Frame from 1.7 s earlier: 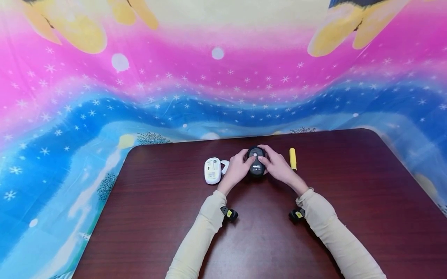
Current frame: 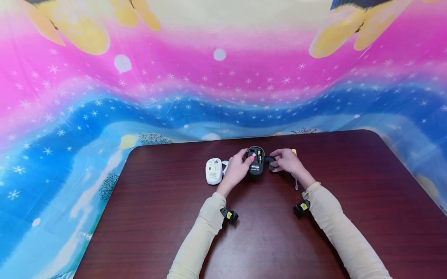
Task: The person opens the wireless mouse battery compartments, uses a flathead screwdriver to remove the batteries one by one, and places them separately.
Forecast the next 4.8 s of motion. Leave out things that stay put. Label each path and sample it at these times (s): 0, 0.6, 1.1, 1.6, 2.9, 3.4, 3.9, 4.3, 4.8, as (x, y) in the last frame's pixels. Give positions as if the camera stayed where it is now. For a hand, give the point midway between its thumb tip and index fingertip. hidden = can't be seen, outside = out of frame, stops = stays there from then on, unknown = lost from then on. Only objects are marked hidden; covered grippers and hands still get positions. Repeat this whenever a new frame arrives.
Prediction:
yellow-handled flathead screwdriver: (294, 161) (294, 161) (294, 161) (294, 161) (292, 163) (293, 149) (294, 134) (291, 132) (285, 134)
right hand: (273, 160) (274, 162) (275, 161) (283, 152) (294, 162) (295, 145) (297, 131) (292, 129) (285, 132)

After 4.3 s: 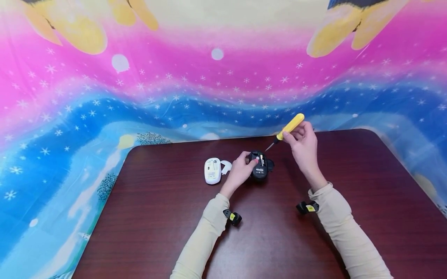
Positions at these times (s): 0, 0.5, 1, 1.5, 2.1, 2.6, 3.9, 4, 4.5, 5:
yellow-handled flathead screwdriver: (286, 131) (280, 133) (276, 136) (275, 134) (289, 127) (289, 142) (302, 160) stops
right hand: (290, 129) (283, 132) (279, 135) (276, 135) (288, 127) (291, 142) (304, 160) (305, 161) (307, 159) (291, 146)

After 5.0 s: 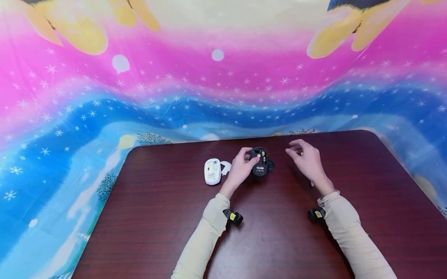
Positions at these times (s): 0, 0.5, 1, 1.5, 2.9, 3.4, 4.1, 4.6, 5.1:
right hand: (291, 147) (270, 150) (265, 153) (266, 156) (266, 156) (267, 157) (265, 156) (266, 159) (262, 154)

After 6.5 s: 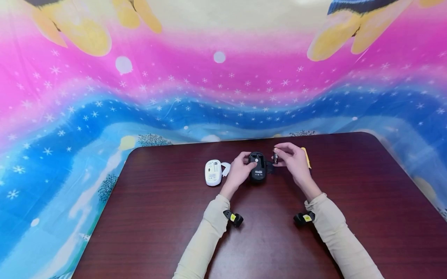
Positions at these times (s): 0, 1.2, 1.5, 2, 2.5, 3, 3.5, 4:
black and gold battery: (275, 157) (281, 164) (280, 167) (279, 170) (279, 171) (280, 175) (274, 175) (274, 175)
left hand: (257, 158) (256, 159) (254, 160) (253, 162) (252, 162) (252, 162) (252, 157) (235, 152)
right hand: (277, 148) (282, 157) (282, 159) (281, 162) (280, 164) (280, 168) (280, 162) (287, 151)

